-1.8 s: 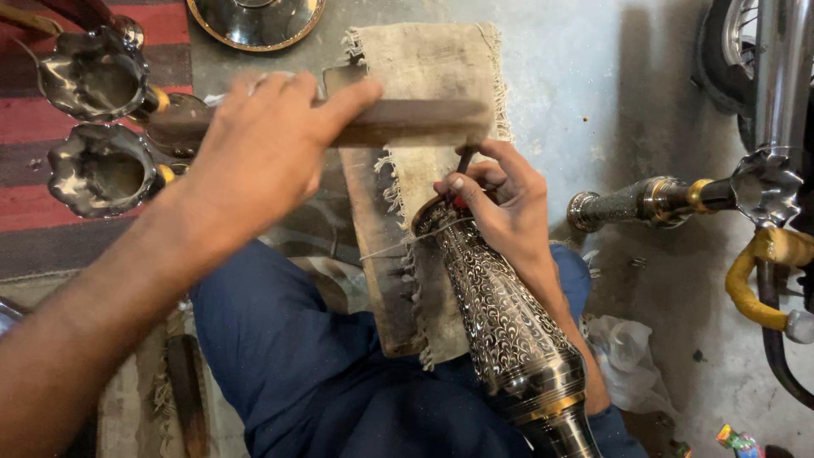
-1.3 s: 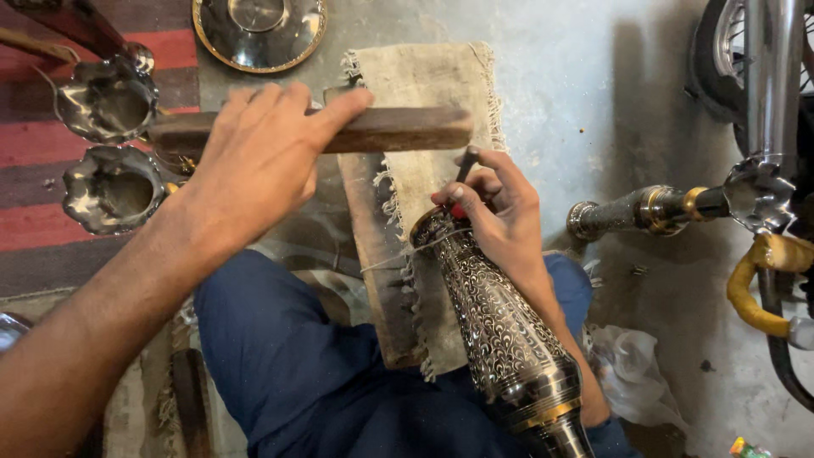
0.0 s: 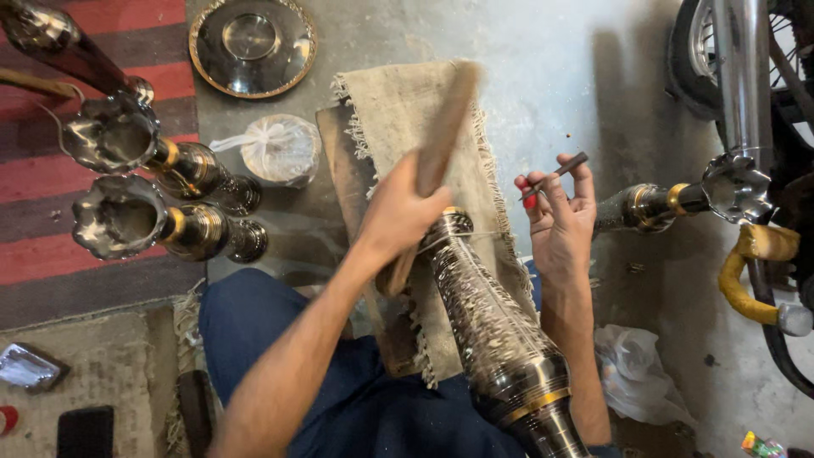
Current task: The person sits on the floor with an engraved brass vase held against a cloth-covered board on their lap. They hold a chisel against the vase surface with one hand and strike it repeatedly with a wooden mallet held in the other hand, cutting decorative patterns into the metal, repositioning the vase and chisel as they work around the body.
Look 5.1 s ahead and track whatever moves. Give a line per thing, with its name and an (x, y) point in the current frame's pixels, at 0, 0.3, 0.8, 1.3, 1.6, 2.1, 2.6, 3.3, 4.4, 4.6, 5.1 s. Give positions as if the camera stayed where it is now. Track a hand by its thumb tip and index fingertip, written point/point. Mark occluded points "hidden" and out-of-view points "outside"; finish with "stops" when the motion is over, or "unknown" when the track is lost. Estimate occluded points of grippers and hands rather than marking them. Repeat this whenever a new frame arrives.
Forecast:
wooden mallet stick: (429, 178) (405, 183) (310, 277) (307, 299) (292, 277) (296, 281) (286, 265) (293, 263) (300, 254) (295, 251) (299, 242)
small metal chisel: (555, 176) (503, 174) (392, 224) (393, 221) (397, 223) (400, 224) (398, 224) (402, 219) (411, 215) stops
left hand: (451, 191)/(439, 163) (422, 196)/(405, 175) (354, 293)/(334, 281) (313, 323)/(284, 282) (311, 306)/(264, 251) (306, 305)/(281, 247) (299, 296)/(271, 240) (303, 282)/(266, 228) (301, 278)/(290, 213) (298, 274)/(287, 211) (296, 263)/(280, 202)
right hand: (552, 176)/(562, 156) (495, 184)/(502, 148) (400, 237)/(385, 206) (399, 233)/(386, 204) (403, 234)/(390, 206) (405, 232)/(393, 206) (405, 232)/(391, 206) (405, 230)/(394, 201) (412, 224)/(407, 192) stops

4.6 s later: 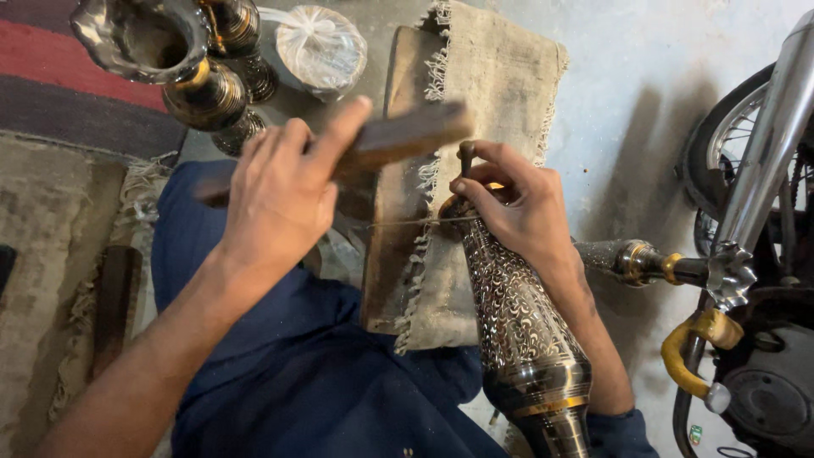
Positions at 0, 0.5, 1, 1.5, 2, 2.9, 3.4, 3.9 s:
wooden mallet stick: (341, 153) (350, 144) (351, 141) (359, 136) (385, 102) (363, 123) (372, 116) (373, 118)
small metal chisel: (464, 169) (464, 169) (469, 170) (486, 165) (487, 167) (480, 166) stops
left hand: (328, 181)/(359, 104) (331, 168)/(358, 88) (339, 162)/(372, 85) (341, 177)/(364, 85) (358, 154)/(391, 60) (346, 137)/(399, 68) (355, 146)/(402, 61) (353, 138)/(402, 58)
right hand: (463, 184)/(471, 149) (465, 184)/(468, 149) (466, 181)/(472, 151) (480, 178)/(489, 148) (477, 180)/(491, 151) (474, 182)/(486, 152) stops

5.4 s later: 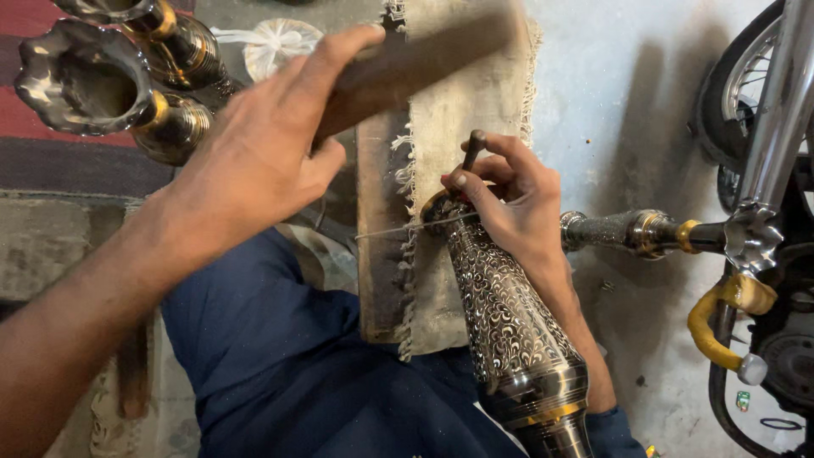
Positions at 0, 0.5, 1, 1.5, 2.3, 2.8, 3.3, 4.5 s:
wooden mallet stick: (362, 92) (319, 109) (327, 109) (364, 89) (337, 102) (372, 76) (345, 69) (408, 59)
small metal chisel: (468, 159) (466, 159) (465, 160) (482, 155) (473, 161) (473, 154) (474, 149) (486, 152)
left hand: (316, 134)/(377, 50) (305, 114)/(387, 50) (325, 124)/(379, 36) (335, 131)/(382, 33) (330, 127)/(391, 39) (324, 109)/(399, 36) (340, 90)/(417, 21) (353, 96)/(428, 29)
right hand: (461, 175)/(468, 143) (460, 173)/(467, 141) (463, 170)/(467, 139) (471, 168)/(488, 132) (468, 170)/(478, 139) (465, 170)/(473, 139) (465, 166)/(474, 139) (474, 166)/(491, 138)

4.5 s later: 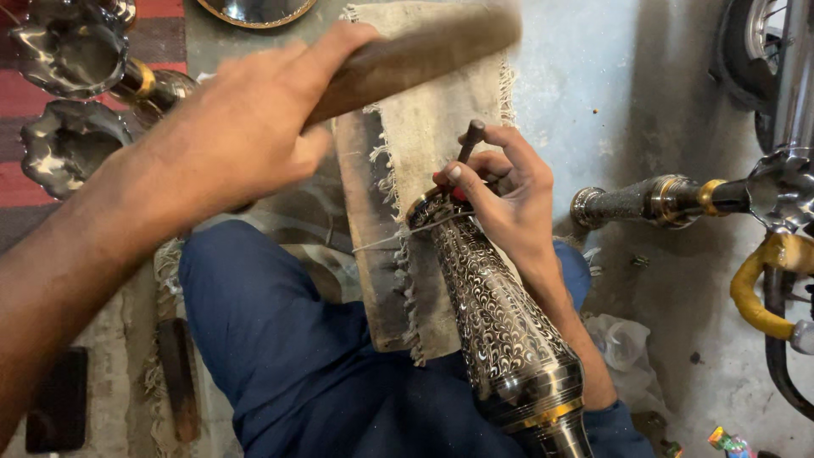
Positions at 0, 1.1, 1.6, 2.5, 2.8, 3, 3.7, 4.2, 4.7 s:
wooden mallet stick: (356, 79) (318, 89) (299, 81) (430, 143) (374, 151) (307, 210) (275, 207) (278, 191) (273, 197)
small metal chisel: (464, 151) (457, 148) (453, 148) (541, 157) (459, 156) (422, 165) (411, 171) stops
left hand: (312, 124)/(369, 47) (302, 103)/(373, 35) (295, 104)/(359, 36) (453, 155)/(435, 127) (401, 170)/(378, 144) (358, 232)/(332, 208) (278, 241)/(251, 172) (290, 229)/(271, 144) (285, 222)/(271, 135)
right hand: (454, 168)/(467, 136) (455, 161)/(460, 128) (457, 156)/(462, 126) (539, 156)/(549, 133) (452, 174)/(454, 136) (419, 185)/(417, 142) (416, 185)/(407, 146) stops

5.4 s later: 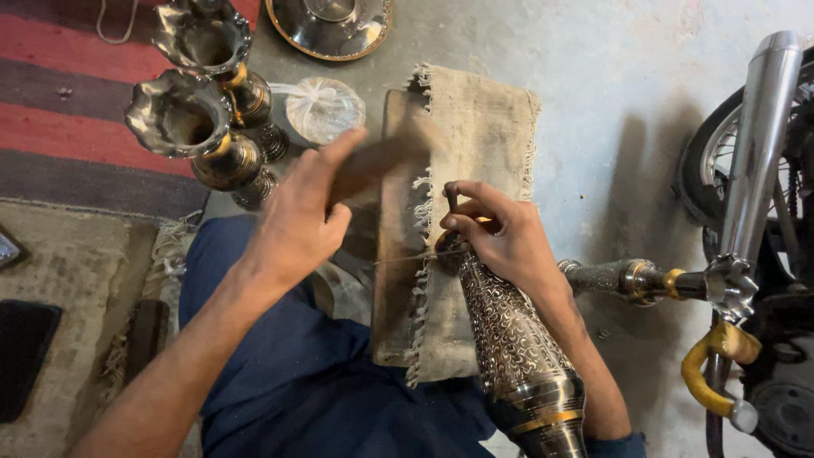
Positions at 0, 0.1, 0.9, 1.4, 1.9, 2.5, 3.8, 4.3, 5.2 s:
wooden mallet stick: (346, 176) (346, 192) (352, 183) (368, 183) (378, 163) (372, 153) (381, 161) (387, 155) (393, 148)
small metal chisel: (453, 206) (453, 207) (472, 202) (471, 209) (471, 204) (469, 204) (485, 203) (481, 203) (478, 203)
left hand: (337, 205)/(365, 140) (339, 209)/(369, 142) (346, 222)/(352, 147) (361, 210)/(396, 127) (349, 199)/(393, 134) (347, 187)/(391, 128) (362, 193)/(390, 124) (357, 187)/(410, 120) (367, 166)/(415, 103)
right hand: (455, 219)/(452, 188) (455, 217)/(454, 186) (469, 216)/(474, 187) (466, 217)/(475, 187) (463, 219)/(471, 190) (466, 218)/(470, 189) (477, 215)/(487, 190) stops

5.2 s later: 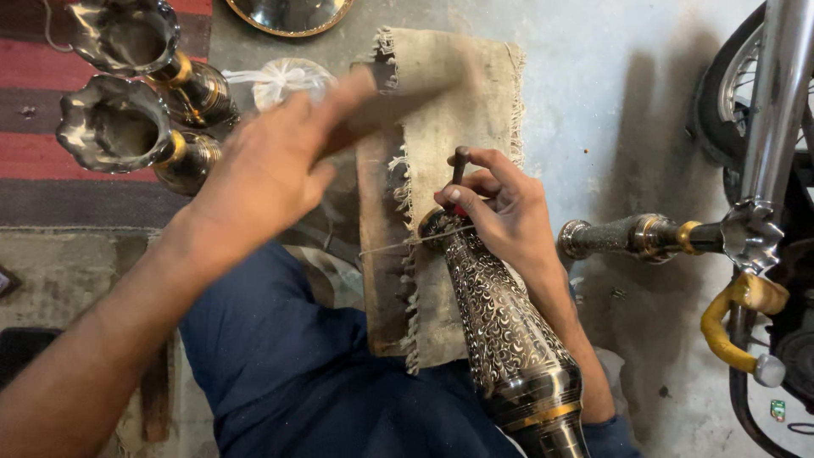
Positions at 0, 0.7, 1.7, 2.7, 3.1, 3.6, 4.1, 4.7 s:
wooden mallet stick: (346, 127) (354, 97) (365, 119) (363, 98) (356, 89) (343, 90) (288, 243) (238, 318)
small metal chisel: (457, 174) (463, 171) (471, 171) (465, 170) (465, 169) (465, 168) (582, 288) hidden
engraved brass vase: (514, 349) (514, 349) (514, 349) (514, 349) (514, 349) (514, 349) (510, 349) (553, 335)
left hand: (321, 150)/(360, 72) (321, 138)/(371, 64) (335, 152)/(383, 79) (330, 140)/(378, 76) (323, 136)/(379, 66) (331, 103)/(386, 40) (278, 277)/(287, 211) (256, 333)/(239, 291)
right hand: (454, 192)/(459, 160) (458, 187)/(463, 158) (464, 188)/(474, 156) (462, 186)/(465, 155) (461, 185)/(463, 156) (459, 185)/(465, 155) (614, 259)/(633, 248) (658, 412)/(673, 382)

